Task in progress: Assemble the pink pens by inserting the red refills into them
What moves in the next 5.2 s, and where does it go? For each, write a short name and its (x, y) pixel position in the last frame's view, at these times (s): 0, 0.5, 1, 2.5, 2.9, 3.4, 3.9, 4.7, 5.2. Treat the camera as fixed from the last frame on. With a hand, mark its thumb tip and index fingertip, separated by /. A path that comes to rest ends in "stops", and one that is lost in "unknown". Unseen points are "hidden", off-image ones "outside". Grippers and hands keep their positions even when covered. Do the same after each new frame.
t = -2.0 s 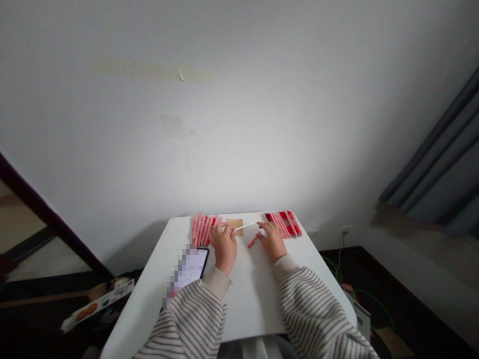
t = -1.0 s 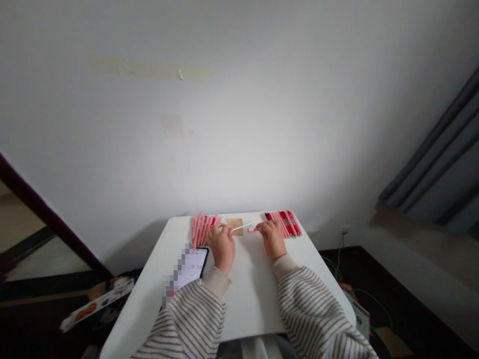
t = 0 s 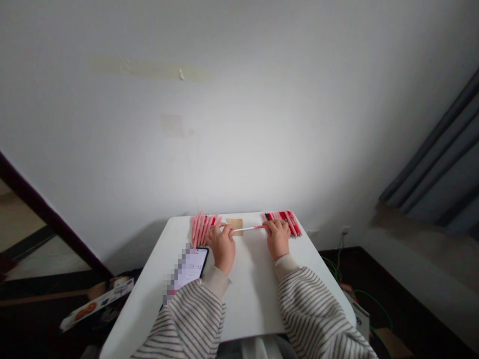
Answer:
pink pen lower barrel: (218, 238) (218, 238) (218, 238) (218, 238) (218, 238) (218, 238) hidden hidden (232, 230)
left hand: (231, 231)/(234, 230) (236, 232)/(238, 232) (236, 232)/(238, 231) (225, 239)/(223, 237) (238, 239)/(238, 237) (239, 242)/(242, 237) (222, 238)/(222, 236) (228, 233)/(225, 233) (233, 232)/(231, 232)
right hand: (266, 226)/(263, 225) (259, 228)/(255, 228) (257, 230)/(253, 229) (261, 228)/(258, 227) stops

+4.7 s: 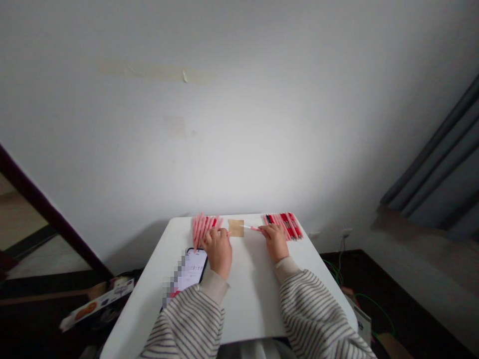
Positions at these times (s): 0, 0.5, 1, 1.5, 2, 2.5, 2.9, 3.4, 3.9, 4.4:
pink pen lower barrel: hidden (233, 231) (234, 234) (236, 236) (242, 237) stops
left hand: (228, 234)/(226, 235) (233, 234)/(232, 234) (235, 234)/(234, 233) (235, 236)/(237, 235) (241, 237)/(241, 237) stops
right hand: (263, 230)/(259, 229) (262, 231)/(258, 230) (260, 232)/(256, 231) (259, 232)/(254, 231) (257, 234)/(252, 232) (257, 233)/(251, 233) (256, 235)/(251, 234) (253, 236)/(254, 229) (252, 236)/(252, 236) (252, 237)/(253, 235)

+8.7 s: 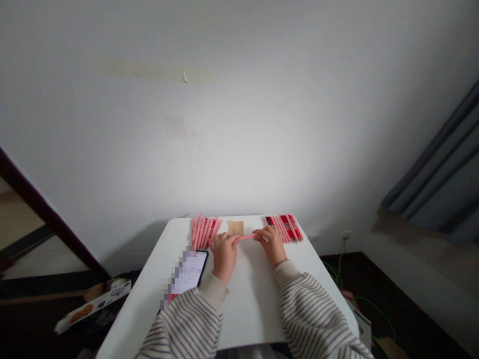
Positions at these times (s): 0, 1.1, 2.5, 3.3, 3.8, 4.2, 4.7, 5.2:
pink pen upper section: (254, 236) (254, 235) (260, 236) (267, 238) (268, 238) (268, 237) stops
pink pen lower barrel: (241, 238) (240, 237) (249, 243) (253, 247) (254, 247) (254, 246) (255, 246) (258, 243)
left hand: (238, 239)/(240, 238) (234, 240)/(237, 237) (248, 246)/(247, 242) (247, 251)/(246, 247) stops
right hand: (255, 236)/(253, 233) (257, 233)/(255, 232) (273, 224)/(265, 227) (285, 224)/(273, 233) (284, 224)/(278, 230) (282, 225)/(278, 229) stops

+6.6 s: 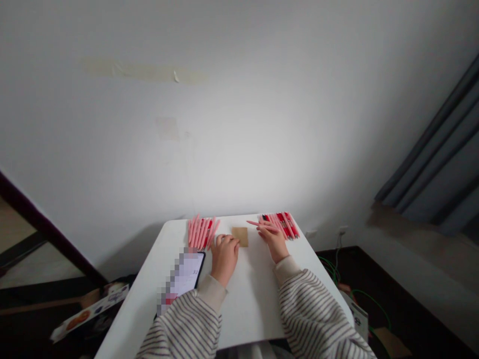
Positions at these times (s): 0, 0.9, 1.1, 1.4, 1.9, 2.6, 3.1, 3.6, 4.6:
pink pen upper section: (269, 228) (266, 231) (264, 227) (266, 228) (265, 230) (262, 232) (263, 231) (263, 231) (271, 218)
pink pen lower barrel: (254, 223) (254, 232) (254, 233) (254, 234) (253, 237) (251, 240) (253, 239) (253, 238) (265, 234)
right hand: (260, 226)/(261, 224) (252, 234)/(253, 233) (251, 235)/(252, 236) (251, 238)/(251, 239) (249, 241)/(249, 243) (248, 244)/(246, 244) (248, 242)/(249, 245) (250, 241)/(251, 244) (262, 229)/(258, 225)

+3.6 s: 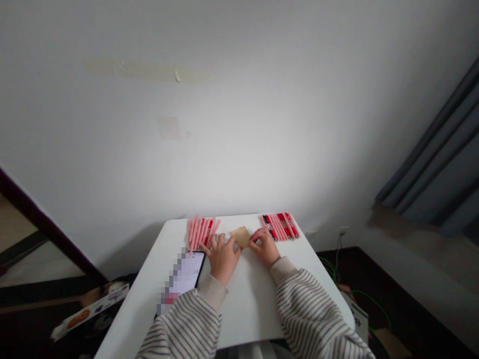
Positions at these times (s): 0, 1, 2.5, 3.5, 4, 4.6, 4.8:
pink pen upper section: (263, 231) (271, 218) (268, 219) (253, 235) (254, 239) (257, 236) (263, 234)
pink pen lower barrel: (253, 238) (265, 234) (261, 234) (240, 235) (242, 234) (245, 230) (250, 227)
left hand: (239, 249)/(236, 241) (239, 248)/(237, 240) (233, 239)/(233, 234) (238, 235)/(238, 232) (236, 234)/(237, 231) (236, 230)/(239, 225) (242, 228)/(243, 222)
right hand: (249, 241)/(250, 244) (261, 230)/(258, 225) (266, 225)/(262, 220) (255, 237)/(249, 234) (258, 237)/(255, 234) (260, 238)/(258, 237) (264, 235)/(263, 233)

